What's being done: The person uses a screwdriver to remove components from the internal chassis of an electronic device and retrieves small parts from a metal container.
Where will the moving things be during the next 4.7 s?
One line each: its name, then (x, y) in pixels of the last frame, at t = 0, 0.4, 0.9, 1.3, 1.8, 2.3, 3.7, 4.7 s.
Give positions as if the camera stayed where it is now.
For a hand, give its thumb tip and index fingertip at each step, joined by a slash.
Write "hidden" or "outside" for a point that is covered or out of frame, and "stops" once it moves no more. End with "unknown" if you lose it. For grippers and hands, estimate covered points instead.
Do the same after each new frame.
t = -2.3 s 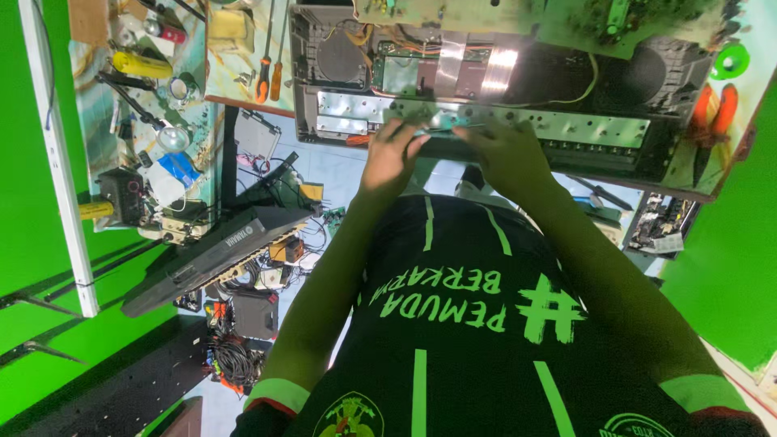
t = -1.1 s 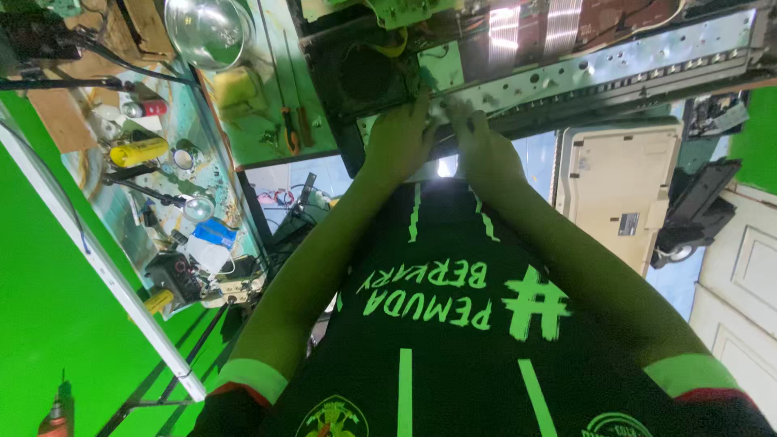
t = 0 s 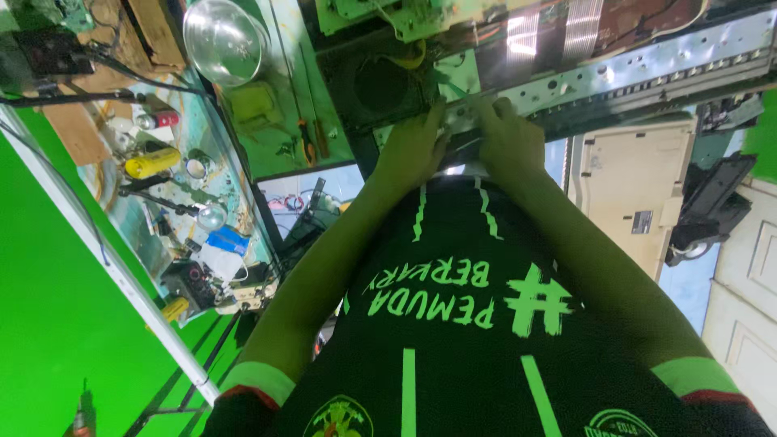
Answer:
teal-handled tool: (461, 92) (456, 100) (472, 64) (463, 59) (470, 50) (489, 41) (493, 52) (469, 35)
left hand: (445, 136)/(440, 101) (444, 138)/(440, 99) (441, 117)/(421, 91) (442, 106)/(424, 80) (443, 105)/(421, 90) (461, 102)/(441, 63) (459, 97)/(434, 89) (458, 102)/(418, 109)
right hand: (486, 133)/(475, 106) (479, 129)/(470, 105) (510, 65)/(489, 57) (513, 54)/(481, 47) (513, 47)/(491, 41) (541, 63)/(509, 35) (532, 53)/(505, 31) (495, 31)/(506, 28)

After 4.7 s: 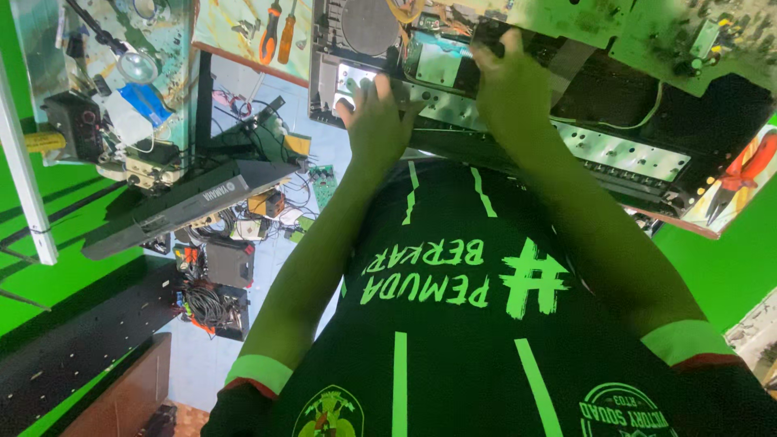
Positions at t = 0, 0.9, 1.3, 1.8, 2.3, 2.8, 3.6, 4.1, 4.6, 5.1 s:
teal-handled tool: (459, 49) (443, 60) (449, 64) (443, 75) (468, 72) (450, 86) hidden hidden hidden hidden
left hand: (421, 103)/(385, 88) (431, 97)/(396, 79) (432, 95)/(394, 80) (429, 98)/(395, 80) (430, 88)/(432, 63) (438, 80)/(437, 41) (434, 87)/(451, 72) (421, 103)/(456, 86) (428, 102)/(452, 92) (418, 97)/(446, 85)
right hand: (480, 59)/(491, 62) (477, 90)/(458, 59) (476, 83)/(464, 60) (476, 96)/(458, 67) (505, 99)/(497, 63) (480, 123)/(472, 104) (449, 140)/(452, 135) stops

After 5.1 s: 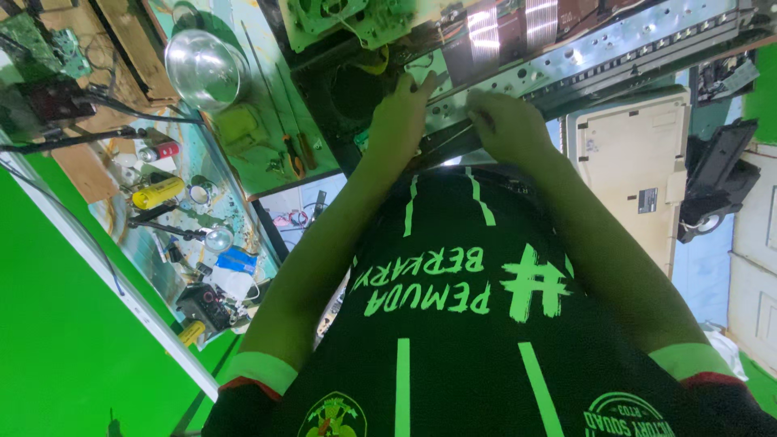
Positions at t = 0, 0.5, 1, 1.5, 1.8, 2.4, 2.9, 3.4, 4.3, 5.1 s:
teal-handled tool: hidden hidden hidden hidden (427, 90) (406, 79) (411, 105) (406, 117) (467, 128) (480, 120)
left hand: (417, 104)/(433, 76) (420, 101)/(432, 69) (412, 92)/(425, 51) (406, 90)/(412, 70) (405, 111)/(406, 86) (368, 97)/(349, 84) (397, 137)/(385, 118) (392, 143)/(376, 121) (406, 143)/(396, 98) (389, 128)/(401, 86)
right hand: (472, 115)/(470, 105) (470, 117)/(468, 108) (467, 116)/(464, 107) (458, 120)/(457, 109) (451, 133)/(449, 122) (443, 89)/(427, 65) (452, 118)/(428, 103) (450, 134)/(423, 116) (494, 129)/(484, 115) (482, 121)/(487, 118)

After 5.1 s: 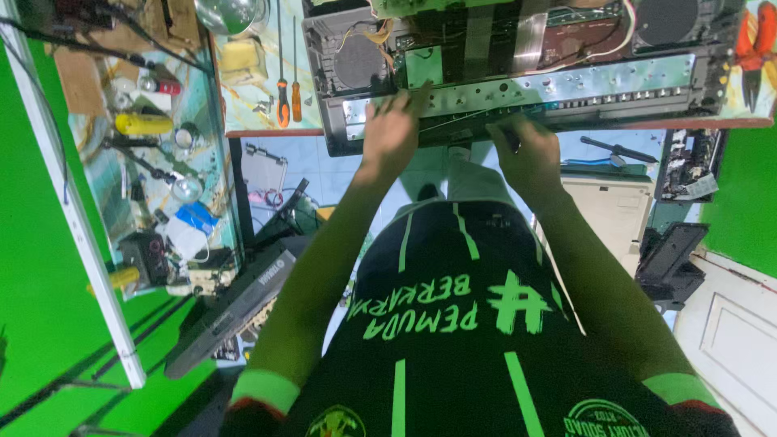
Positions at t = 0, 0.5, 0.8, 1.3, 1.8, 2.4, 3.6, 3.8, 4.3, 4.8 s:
left hand: (404, 116)/(426, 80) (422, 185)/(407, 206) (436, 204)/(438, 171) (493, 187)/(489, 184) (512, 189)/(506, 188) (504, 195)/(497, 196) (458, 160)/(452, 160) (451, 148)/(448, 139) (473, 135)/(468, 138) (511, 122)/(512, 112)
right hand: (490, 131)/(495, 129) (499, 174)/(518, 194) (511, 189)/(512, 156) (594, 173)/(595, 159) (629, 160)/(627, 151) (632, 160)/(625, 152) (565, 138)/(572, 131) (566, 138)/(572, 133) (577, 131)/(580, 134) (614, 131)/(624, 125)

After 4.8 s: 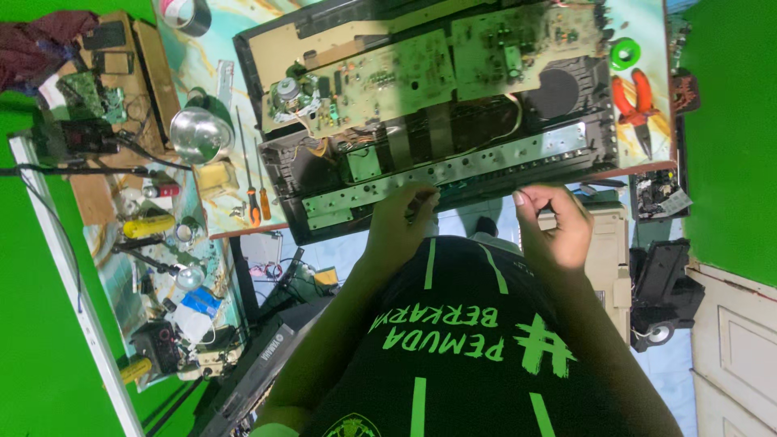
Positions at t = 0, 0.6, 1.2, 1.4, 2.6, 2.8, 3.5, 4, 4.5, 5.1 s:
left hand: (434, 202)/(434, 192) (491, 214)/(488, 206) (518, 244)/(518, 235) (512, 243)/(510, 233) (500, 250)/(496, 242) (487, 243)/(484, 239) (465, 238)/(458, 226) (480, 230)/(480, 215) (486, 236)/(483, 224) (464, 240)/(460, 241)
right hand: (519, 197)/(525, 191) (583, 215)/(593, 223) (596, 235)/(600, 228) (590, 235)/(596, 226) (580, 238)/(583, 227) (571, 229)/(571, 219) (565, 207)/(567, 195) (576, 224)/(577, 212) (576, 228)/(581, 221) (551, 223)/(554, 217)

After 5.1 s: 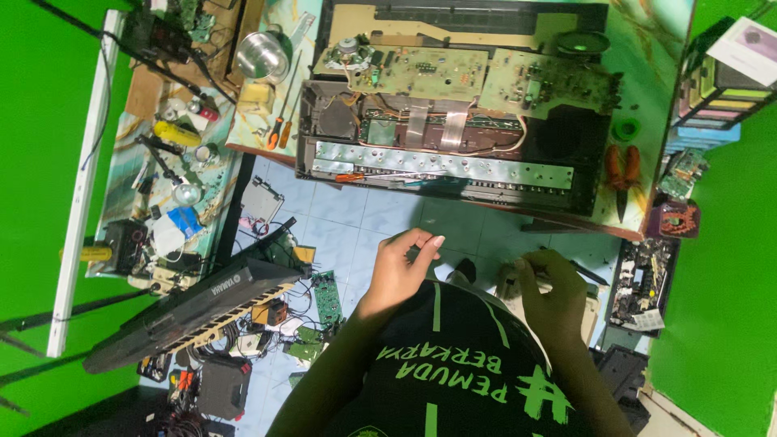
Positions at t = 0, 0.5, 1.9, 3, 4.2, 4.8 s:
left hand: (440, 241)/(437, 243) (371, 236)/(373, 232) (194, 192)/(199, 192) (183, 77)/(191, 68) (282, 108)/(303, 104) (278, 104)/(299, 98)
right hand: (519, 262)/(524, 259) (474, 246)/(479, 237) (307, 145)/(314, 148) (257, 115)/(265, 104) (245, 127)/(253, 127) (237, 123)/(248, 122)

